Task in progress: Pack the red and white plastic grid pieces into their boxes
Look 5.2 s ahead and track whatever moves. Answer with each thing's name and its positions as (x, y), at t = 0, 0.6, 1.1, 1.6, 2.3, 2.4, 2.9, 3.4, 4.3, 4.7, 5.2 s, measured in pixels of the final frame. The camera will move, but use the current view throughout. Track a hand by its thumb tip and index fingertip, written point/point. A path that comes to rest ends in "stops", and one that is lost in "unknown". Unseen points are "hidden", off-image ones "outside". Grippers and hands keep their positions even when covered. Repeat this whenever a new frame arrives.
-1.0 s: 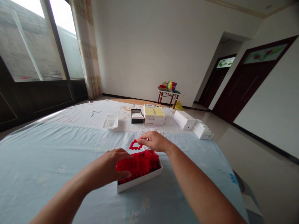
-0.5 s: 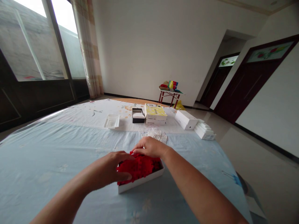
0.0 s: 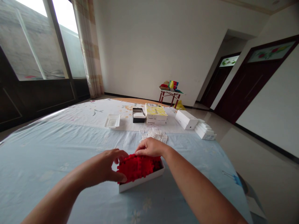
red plastic frame piece: hidden hidden (134, 155) (137, 151) (135, 147) (135, 149) (134, 151) (136, 154) (137, 155) hidden hidden
left hand: (123, 177)/(129, 161) (125, 174)/(127, 166) (128, 158)/(132, 155) (128, 159)/(132, 162) (124, 158)/(130, 162) (124, 158)/(130, 163) (120, 159)/(125, 164) (120, 158)/(126, 161) (124, 159)/(132, 163) (122, 155)/(129, 156) (119, 157)/(126, 161)
right hand: (138, 155)/(135, 155) (136, 179)/(127, 165) (137, 161)/(133, 152) (141, 172)/(134, 149) (137, 149)/(136, 151) (137, 147)/(134, 148) (135, 149)/(132, 150) (138, 153)/(135, 154) (139, 153)/(137, 154) (145, 174)/(144, 162) (148, 158)/(144, 157)

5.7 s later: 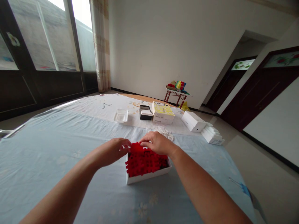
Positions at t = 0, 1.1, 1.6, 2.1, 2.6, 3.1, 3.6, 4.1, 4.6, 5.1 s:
bunch of red plastic grid pieces: (145, 160) (144, 162) (143, 162) (149, 160) (150, 160) (152, 161) (152, 161) (155, 160) (157, 159) (153, 158)
left hand: (129, 148)/(131, 152) (131, 146)/(132, 147) (130, 143)/(129, 143) (139, 152)/(140, 147) (143, 168)/(150, 157) (143, 168)/(149, 156) (142, 167)/(147, 157) (152, 165)/(154, 158) (155, 168)/(155, 159) (126, 122)/(124, 118)
right hand: (141, 145)/(138, 146) (138, 160)/(137, 150) (140, 169)/(138, 147) (167, 146)/(165, 138) (163, 155)/(159, 147) (166, 161)/(162, 154) (160, 157)/(158, 154) (163, 155)/(159, 154) (163, 151)/(160, 151) (172, 142)/(169, 141)

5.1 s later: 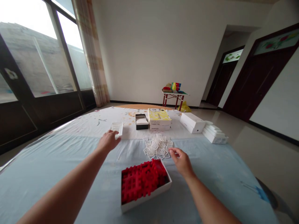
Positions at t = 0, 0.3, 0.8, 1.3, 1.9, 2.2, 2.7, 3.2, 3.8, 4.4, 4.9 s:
white molded plastic tray: (116, 129) (116, 129) (140, 138) (161, 169) (142, 183) (142, 182) (143, 182) (144, 180) stops
left hand: (120, 137)/(118, 133) (115, 138)/(114, 139) (135, 165)/(129, 174) (169, 219)/(169, 206) (117, 174)/(125, 162) (134, 192)/(131, 167) (133, 197)/(131, 169) (132, 194)/(132, 168) (130, 197)/(127, 161) (133, 193)/(133, 166) (131, 192)/(127, 161)
right hand: (171, 151)/(169, 150) (170, 152)/(167, 151) (168, 153)/(162, 141) (162, 186)/(154, 155) (156, 208)/(141, 169) (157, 202)/(142, 165) (156, 201)/(144, 166) (156, 193)/(149, 150) (159, 192)/(151, 159) (160, 187)/(154, 163) (164, 187)/(157, 150)

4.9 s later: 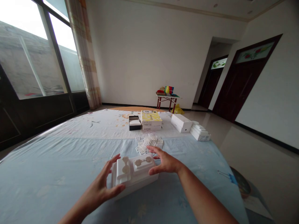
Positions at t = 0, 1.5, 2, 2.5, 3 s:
white cardboard box: (137, 185) (135, 190) (134, 190) stops
left hand: (122, 182)/(120, 157) (116, 164)/(120, 160) (117, 164)/(121, 161) (118, 164)/(121, 159) unknown
right hand: (151, 176)/(147, 147) (155, 200)/(152, 151) (152, 198)/(145, 155) (152, 197)/(144, 161) (152, 198)/(145, 163)

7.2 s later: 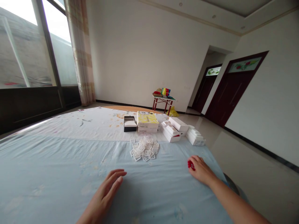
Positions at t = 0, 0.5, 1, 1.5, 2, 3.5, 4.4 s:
black cardboard box: (130, 124) (130, 124) (130, 124) (130, 124) (126, 124) (109, 170) (120, 177)
flat white cardboard insert: (130, 123) (130, 123) (130, 123) (130, 123) (128, 122) (116, 166) (114, 140)
left hand: (121, 179)/(127, 173) (121, 179)/(128, 174) (121, 178)/(128, 173) (122, 180)/(128, 176) (122, 180)/(129, 181) (91, 179)/(90, 151) (97, 196)/(102, 161)

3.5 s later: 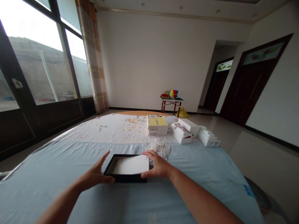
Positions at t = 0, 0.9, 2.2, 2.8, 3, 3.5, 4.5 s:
black cardboard box: (127, 169) (136, 174) (140, 176) (144, 172) (144, 171) (143, 178) (142, 179)
flat white cardboard insert: (132, 165) (128, 142) (114, 155) stops
bunch of white plastic grid pieces: (157, 147) (157, 147) (156, 149) (156, 148) (155, 147) (154, 151) (149, 153)
left hand: (113, 176)/(110, 152) (118, 191)/(120, 161) (121, 190)/(122, 163) (127, 189)/(125, 160) (127, 190)/(124, 161) (125, 195)/(125, 164) (126, 197)/(127, 165)
right hand: (143, 181)/(142, 154) (136, 143)/(139, 134) (159, 152)/(159, 146) (159, 155)/(160, 146) (158, 156)/(158, 147) (157, 156)/(158, 148) (152, 156)/(151, 157)

